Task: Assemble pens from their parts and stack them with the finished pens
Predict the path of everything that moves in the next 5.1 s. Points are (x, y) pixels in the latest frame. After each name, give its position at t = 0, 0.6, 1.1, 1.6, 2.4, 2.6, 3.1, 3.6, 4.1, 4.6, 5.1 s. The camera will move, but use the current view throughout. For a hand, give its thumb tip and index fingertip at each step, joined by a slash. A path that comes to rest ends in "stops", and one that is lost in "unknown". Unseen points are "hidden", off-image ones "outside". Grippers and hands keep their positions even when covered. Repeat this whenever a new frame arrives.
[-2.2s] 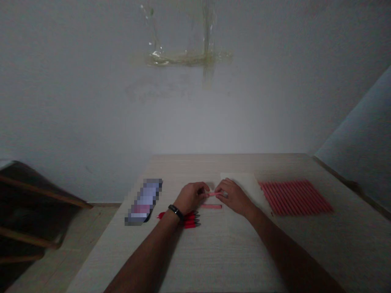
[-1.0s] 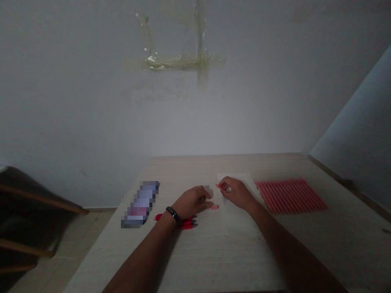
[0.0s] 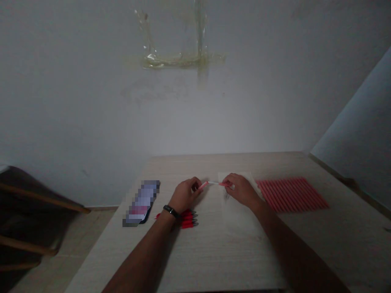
pink pen: (222, 184) (214, 188) (214, 189) (214, 189) (213, 189) (212, 190) (213, 186) (193, 182) (193, 182) (194, 182) (216, 178)
right hand: (229, 187)/(224, 187) (220, 188)/(218, 188) (220, 190)/(218, 183) (219, 189)/(222, 191) (218, 190)/(221, 192) (218, 191)/(221, 192) (220, 184)/(220, 182) (215, 193)/(209, 181) (215, 195)/(210, 179) (215, 192)/(211, 180) (227, 178)/(227, 177)

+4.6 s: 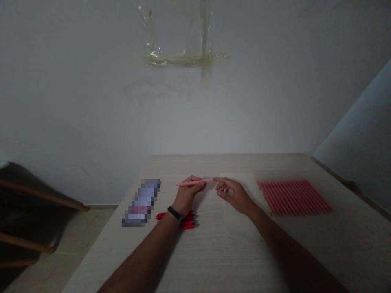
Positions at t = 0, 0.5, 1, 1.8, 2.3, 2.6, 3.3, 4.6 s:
pink pen: (195, 182) (219, 179) (239, 175) (244, 173) (216, 183) (208, 181) (200, 176) (233, 185)
left hand: (205, 183)/(204, 185) (206, 184)/(204, 185) (227, 220)/(231, 203) (226, 220)/(230, 208) (214, 188)/(218, 182) (205, 180)/(208, 180) (197, 177)/(199, 175) (209, 186)/(209, 183)
right hand: (218, 193)/(213, 180) (230, 179)/(229, 178) (236, 173)/(237, 179) (239, 171)/(240, 176) (223, 182)/(223, 183) (222, 182)/(220, 177) (223, 184)/(218, 176) (236, 173)/(236, 174)

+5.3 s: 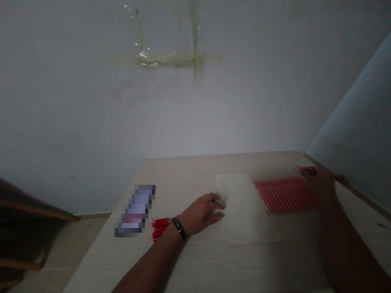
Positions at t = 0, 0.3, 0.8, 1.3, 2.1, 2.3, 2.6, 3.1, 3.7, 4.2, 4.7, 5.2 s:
pink pen: (307, 177) (312, 188) (313, 190) stops
red pen with clear barrel: hidden hidden hidden hidden hidden hidden hidden (182, 212) (179, 211) (183, 205) (201, 201) (199, 197)
silver pen tip: hidden hidden hidden hidden hidden hidden hidden (192, 210) (189, 209) (191, 203) (212, 200) (212, 198)
red pen grip: hidden hidden hidden hidden hidden hidden hidden hidden (183, 210) (185, 205) (207, 201) (206, 197)
left hand: (222, 220)/(226, 211) (222, 220)/(226, 212) (221, 221)/(225, 214) (222, 221)/(225, 214) (219, 214)/(222, 208) (217, 211)/(220, 205) (214, 208)/(216, 202) (197, 201)/(199, 200) (184, 207)/(186, 206) (183, 206)/(186, 205) (204, 204)/(207, 202) (203, 199)/(204, 199)
right hand: (299, 169)/(301, 171) (310, 178)/(312, 181) (307, 179)/(307, 181) (309, 179)/(309, 180) (226, 183)/(225, 183) (218, 193)/(217, 193) (220, 198)/(217, 197) (220, 197)/(217, 196) (219, 197)/(217, 197) (218, 198)/(216, 198) (210, 203)/(211, 204) (210, 196)/(213, 202)

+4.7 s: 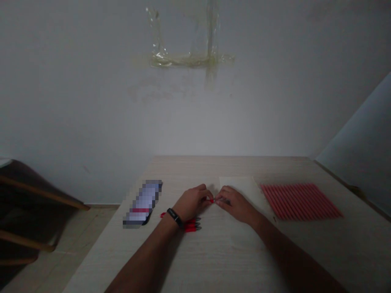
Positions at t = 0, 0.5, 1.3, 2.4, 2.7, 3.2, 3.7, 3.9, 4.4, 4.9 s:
red pen with clear barrel: (208, 200) (206, 196) (202, 191) (204, 196) (204, 196) (202, 195) (202, 196) (202, 196) (202, 196) (200, 194)
silver pen tip: (219, 199) (218, 198) (214, 192) (216, 197) (216, 195) (222, 191) hidden hidden hidden hidden
red pen grip: (213, 200) (213, 197) (208, 192) (210, 197) (211, 196) (208, 195) (208, 196) (208, 196) (208, 195) (205, 192)
left hand: (210, 203)/(213, 201) (210, 198)/(210, 198) (206, 193)/(206, 194) (208, 198)/(209, 200) (208, 198)/(209, 199) (206, 197)/(208, 197) (206, 198)/(207, 198) (206, 198)/(207, 198) (205, 198)/(206, 199) (203, 194)/(203, 196)
right hand: (217, 203)/(216, 203) (217, 195)/(219, 201) (214, 194)/(215, 197) (217, 194)/(218, 199) (216, 195)/(216, 195) (222, 193)/(220, 192) (222, 199)/(219, 198) (221, 199)/(218, 196) (220, 195)/(220, 196) (217, 199)/(217, 200)

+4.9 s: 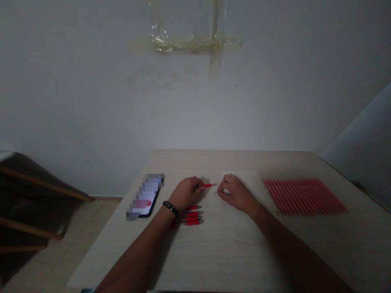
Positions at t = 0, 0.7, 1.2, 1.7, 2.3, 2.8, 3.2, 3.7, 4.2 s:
red pen grip: (208, 186) (208, 186) (210, 187) (214, 190) (213, 188) (214, 188) (217, 186) (222, 184) (217, 189)
right hand: (220, 193)/(220, 193) (218, 194)/(218, 193) (217, 189)/(217, 184) (216, 190)/(219, 194) (217, 188)/(219, 190) (219, 188)/(219, 188) (219, 189)/(219, 188) (225, 186)/(224, 186) (219, 192)/(219, 190)

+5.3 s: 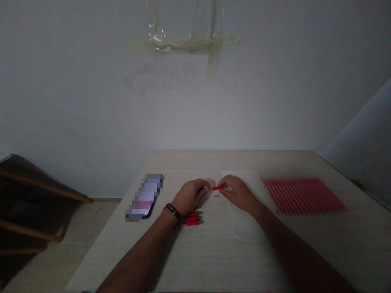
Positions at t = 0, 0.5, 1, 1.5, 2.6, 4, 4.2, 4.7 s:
red pen with clear barrel: (206, 189) (205, 191) (197, 186) (196, 184) (201, 190) (201, 186) stops
red ink refill: hidden (211, 190) (205, 183) (206, 179) (211, 184) (218, 185) (215, 187) (215, 189)
left hand: (210, 190)/(212, 190) (207, 192)/(208, 193) (199, 185)/(199, 187) (201, 183)/(199, 184) (205, 189)/(205, 192) (205, 187)/(204, 188) (202, 188)/(205, 186) (204, 186)/(208, 184)

